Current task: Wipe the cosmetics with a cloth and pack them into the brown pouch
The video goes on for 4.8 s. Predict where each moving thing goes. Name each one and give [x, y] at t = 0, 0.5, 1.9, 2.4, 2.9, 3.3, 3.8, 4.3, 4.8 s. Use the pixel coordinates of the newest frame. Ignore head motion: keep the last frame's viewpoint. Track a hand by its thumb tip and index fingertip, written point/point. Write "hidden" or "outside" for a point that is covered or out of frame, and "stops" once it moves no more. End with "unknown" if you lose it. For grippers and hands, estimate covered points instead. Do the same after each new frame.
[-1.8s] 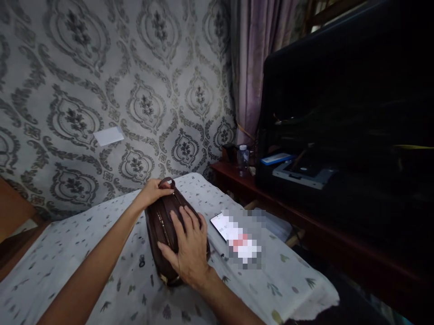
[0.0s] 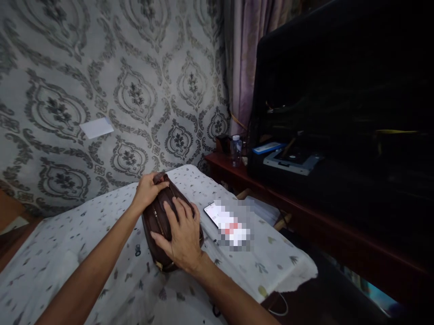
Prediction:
left hand: [169, 183]/[163, 184] [171, 184]/[165, 186] [151, 190]/[146, 193] [147, 189]/[143, 194] [149, 192]/[148, 193] [148, 194]/[148, 194] [149, 197]/[149, 197] [171, 190]/[168, 188] [170, 184]/[167, 188]
right hand: [151, 231]/[164, 204] [152, 230]/[163, 203] [168, 224]/[164, 208] [166, 225]/[164, 209] [166, 224]/[163, 209] [162, 225]/[162, 208] [163, 224]/[162, 208] [172, 235]/[172, 216] [173, 234]/[170, 217]

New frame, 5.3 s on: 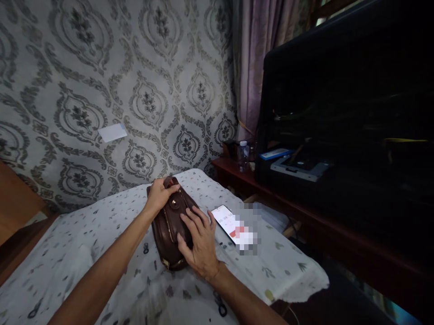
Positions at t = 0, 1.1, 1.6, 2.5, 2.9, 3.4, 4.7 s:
left hand: [181, 185]/[175, 189] [183, 191]/[177, 194] [167, 190]/[163, 194] [160, 195]/[160, 198] [161, 196]/[161, 199] [163, 199]/[163, 202] [183, 189]/[178, 195]
right hand: [182, 232]/[179, 216] [182, 233]/[179, 217] [184, 235]/[173, 221] [178, 239]/[168, 226] [177, 237]/[167, 225] [177, 237]/[167, 226] [180, 237]/[181, 221]

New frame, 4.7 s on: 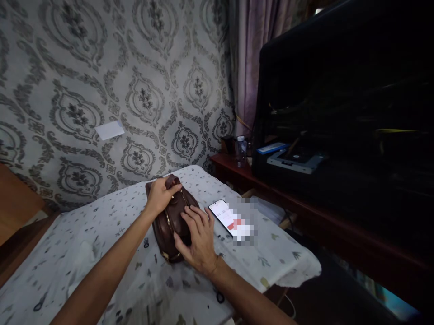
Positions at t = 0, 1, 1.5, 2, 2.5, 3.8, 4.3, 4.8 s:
left hand: [181, 185]/[176, 190] [185, 190]/[178, 195] [187, 192]/[184, 195] [162, 196]/[159, 197] [160, 197]/[158, 200] [166, 210]/[161, 217] [168, 206]/[167, 206] [184, 197]/[181, 198]
right hand: [179, 230]/[179, 215] [178, 230]/[179, 216] [178, 229]/[179, 216] [179, 230]/[173, 216] [178, 233]/[167, 220] [172, 236]/[167, 219] [172, 235]/[167, 219] [183, 238]/[180, 218]

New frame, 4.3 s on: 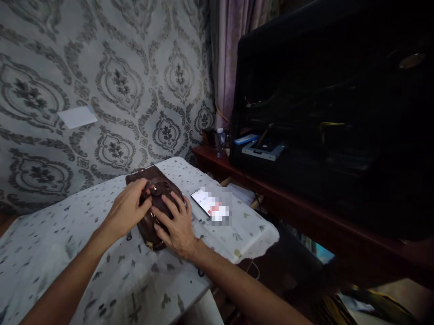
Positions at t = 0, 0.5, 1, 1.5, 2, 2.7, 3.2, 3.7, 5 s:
left hand: [150, 196]/[149, 196] [167, 187]/[164, 188] [168, 185]/[164, 186] [167, 182]/[162, 185] [168, 183]/[164, 185] [171, 188]/[167, 190] [150, 193]/[143, 197] [146, 198]/[136, 205] [147, 205]/[138, 216]
right hand: [155, 224]/[151, 210] [166, 226]/[163, 207] [166, 225]/[165, 203] [165, 224]/[165, 203] [165, 225]/[165, 202] [165, 225]/[164, 203] [164, 227]/[154, 212] [166, 226]/[153, 216] [166, 228]/[152, 215]

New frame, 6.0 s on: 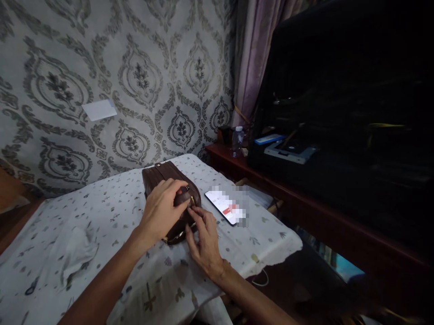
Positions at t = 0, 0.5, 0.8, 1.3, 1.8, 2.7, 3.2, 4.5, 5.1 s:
left hand: [183, 196]/[189, 187] [189, 185]/[184, 194] [189, 191]/[186, 192] [182, 201]/[188, 191] [191, 192]/[188, 190] [190, 192]/[187, 199] [189, 199]/[190, 199] [168, 202]/[164, 210] [167, 203]/[161, 213]
right hand: [190, 226]/[186, 209] [193, 225]/[184, 216] [197, 200]/[199, 189] [197, 202]/[198, 183] [184, 212]/[198, 193] [184, 211]/[196, 194] [184, 212]/[195, 194] [180, 215]/[196, 192] [174, 215]/[197, 190]

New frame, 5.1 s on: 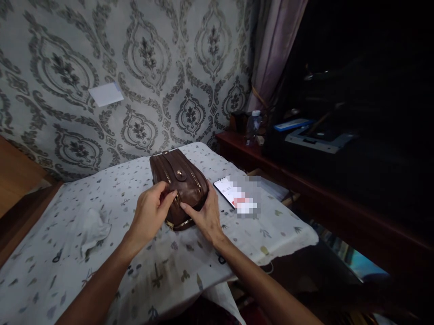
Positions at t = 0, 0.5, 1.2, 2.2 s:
left hand: [175, 191]/[168, 201] [176, 194]/[171, 204] [178, 198]/[168, 210] [177, 209]/[179, 217]

